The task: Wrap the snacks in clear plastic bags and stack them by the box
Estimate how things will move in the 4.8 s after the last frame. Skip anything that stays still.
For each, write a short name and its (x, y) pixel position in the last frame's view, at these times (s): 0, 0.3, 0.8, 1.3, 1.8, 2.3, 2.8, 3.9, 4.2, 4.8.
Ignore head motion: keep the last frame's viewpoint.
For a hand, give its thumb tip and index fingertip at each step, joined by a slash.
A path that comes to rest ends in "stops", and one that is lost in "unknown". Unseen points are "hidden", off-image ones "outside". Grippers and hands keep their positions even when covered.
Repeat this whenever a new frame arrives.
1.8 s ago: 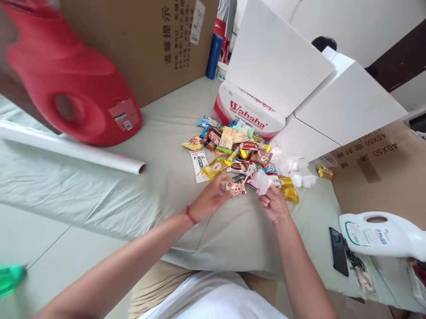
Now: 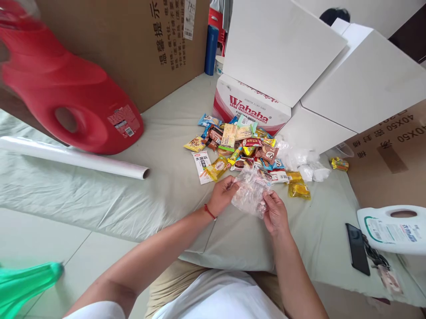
clear plastic bag: (250, 194) (248, 196) (253, 199) (236, 209) (244, 222) (251, 224) (247, 228) (245, 223) (240, 225) (250, 215)
cream and red snack packet: (241, 188) (241, 188) (241, 188) (241, 188) (241, 188) (243, 194) (241, 200) stops
left hand: (242, 183)/(237, 190) (237, 181)/(231, 174) (253, 207)/(250, 210) (214, 195)/(206, 199) (215, 198)/(211, 196) (239, 195)/(233, 197) (239, 199)/(229, 210) (220, 183)/(220, 194) (218, 206)/(219, 211) (275, 256)/(249, 206)
right hand: (263, 192)/(265, 194) (266, 199)/(268, 202) (272, 205)/(271, 204) (282, 223)/(279, 225) (291, 232)/(288, 234) (294, 231)/(291, 233) (255, 213)/(249, 206) (287, 253)/(277, 257) (276, 215)/(269, 220) (257, 220)/(253, 224)

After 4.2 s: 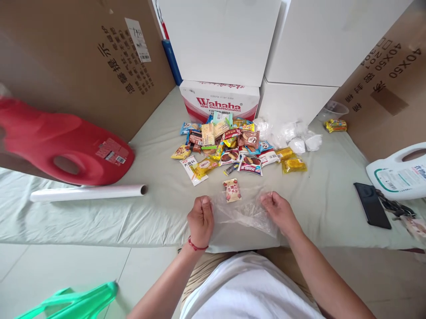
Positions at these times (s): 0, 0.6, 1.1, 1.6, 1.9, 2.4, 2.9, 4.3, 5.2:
clear plastic bag: (244, 214) (241, 208) (240, 201) (242, 218) (263, 211) (265, 200) (266, 194) (294, 217) (281, 202)
left hand: (206, 200)/(211, 204) (256, 229)/(231, 192) (239, 203)/(237, 208) (207, 195)/(207, 200) (222, 200)/(222, 207) (226, 189)/(226, 189) (228, 190)/(229, 190) (263, 211)/(270, 213) (237, 167)/(236, 173)
right hand: (264, 195)/(263, 201) (241, 203)/(240, 207) (245, 203)/(243, 205) (278, 197)/(277, 203) (296, 196)/(298, 206) (288, 183)/(284, 185) (256, 186)/(256, 168) (234, 224)/(235, 226) (245, 231)/(239, 219)

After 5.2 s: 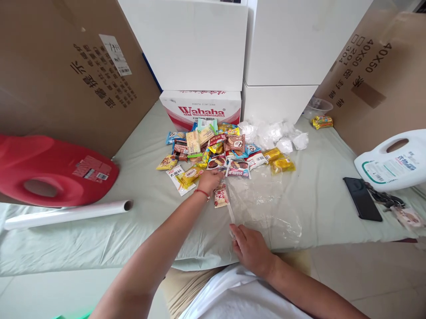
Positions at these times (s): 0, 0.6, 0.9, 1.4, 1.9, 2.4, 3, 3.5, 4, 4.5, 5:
clear plastic bag: (264, 206) (259, 215) (252, 221) (239, 224) (235, 221) stops
cream and red snack packet: (220, 196) (220, 196) (224, 194) (221, 195) (215, 197) (215, 197) (232, 184) (223, 140) (205, 139) stops
chocolate pie packet: (238, 168) (238, 168) (238, 168) (238, 168) (237, 168) (243, 167) (251, 163) stops
red snack packet: (216, 140) (216, 140) (216, 140) (216, 140) (216, 140) (216, 140) (216, 140) (216, 140) (216, 140) (216, 141) (215, 195)
red snack packet: hidden hidden hidden hidden hidden hidden hidden hidden hidden (224, 147) (229, 204)
left hand: (225, 172)/(224, 178) (222, 179)/(223, 178) (209, 186)/(211, 183) (216, 202)/(219, 199) (214, 203)/(221, 199) (213, 206)/(222, 198) (221, 203)/(226, 198) (221, 190)/(223, 181) (219, 189)/(221, 180) (212, 189)/(219, 177) (209, 190)/(216, 175)
right hand: (236, 238)/(229, 226) (221, 255)/(218, 256) (210, 263)/(210, 262) (248, 232)/(242, 219) (225, 164)/(221, 167) (223, 188)/(219, 180) (239, 176)/(243, 181) (233, 133)/(239, 142) (224, 143)/(210, 141) (223, 139)/(228, 148) (224, 198)/(222, 188)

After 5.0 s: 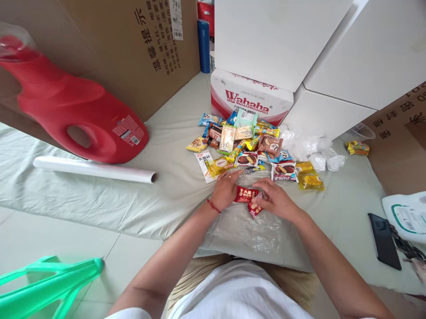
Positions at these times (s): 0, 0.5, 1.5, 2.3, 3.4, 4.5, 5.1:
clear plastic bag: (249, 223) (249, 223) (249, 223) (250, 214) (235, 227) (234, 222) (236, 201)
red snack packet: (246, 194) (246, 197) (246, 197) (246, 197) (249, 201) (249, 198) (237, 198)
red snack packet: (256, 206) (259, 205) (264, 212) (248, 200) (248, 202) (246, 199) (236, 199)
left hand: (233, 184)/(243, 171) (233, 186)/(244, 172) (237, 181)/(244, 172) (235, 183)/(241, 174) (241, 199)/(244, 195) (248, 204)/(243, 219) (223, 233)/(232, 213)
right hand: (252, 199)/(250, 187) (265, 211)/(257, 198) (264, 220)/(257, 201) (257, 173)/(254, 174) (247, 220)/(235, 214) (258, 219)/(251, 217) (241, 191)/(238, 192)

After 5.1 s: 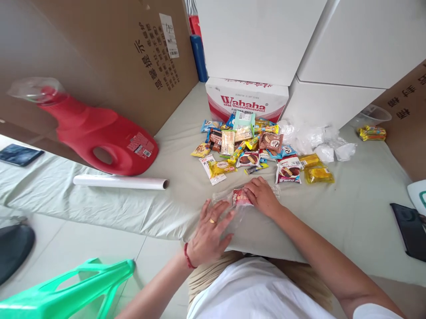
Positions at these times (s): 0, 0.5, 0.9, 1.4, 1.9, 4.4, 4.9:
clear plastic bag: (242, 200) (239, 199) (243, 200) (247, 202) (255, 202) (372, 135) (372, 135)
red snack packet: (242, 197) (242, 198) (245, 199) (246, 201) (255, 202) (372, 135) (372, 135)
red snack packet: (242, 198) (242, 199) (245, 200) (247, 202) (256, 202) (372, 135) (372, 135)
clear plastic bag: (345, 152) (345, 152) (345, 152) (345, 152) (345, 152) (327, 149) (343, 149)
left hand: (230, 231)/(236, 211) (210, 190)/(207, 190) (225, 196)/(222, 200) (238, 190)/(241, 194) (248, 201)/(239, 196) (204, 213)/(207, 214) (205, 213)/(208, 213)
right hand: (245, 190)/(243, 191) (245, 192)/(244, 194) (255, 187)/(251, 187) (247, 204)/(237, 204) (269, 201)/(267, 200) (330, 146)/(328, 147) (343, 138)/(347, 136)

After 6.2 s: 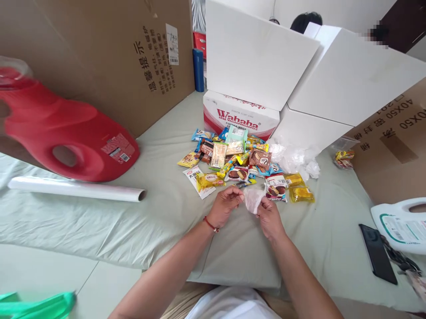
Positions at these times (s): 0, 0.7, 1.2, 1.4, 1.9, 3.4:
left hand: (245, 195)/(243, 195) (235, 189)/(232, 185) (242, 198)/(241, 195) (244, 200)/(245, 195) (232, 194)/(239, 185) (234, 205)/(228, 200)
right hand: (250, 201)/(250, 202) (265, 199)/(263, 200) (286, 203)/(269, 198) (252, 203)/(251, 203) (271, 193)/(270, 199) (284, 197)/(284, 202)

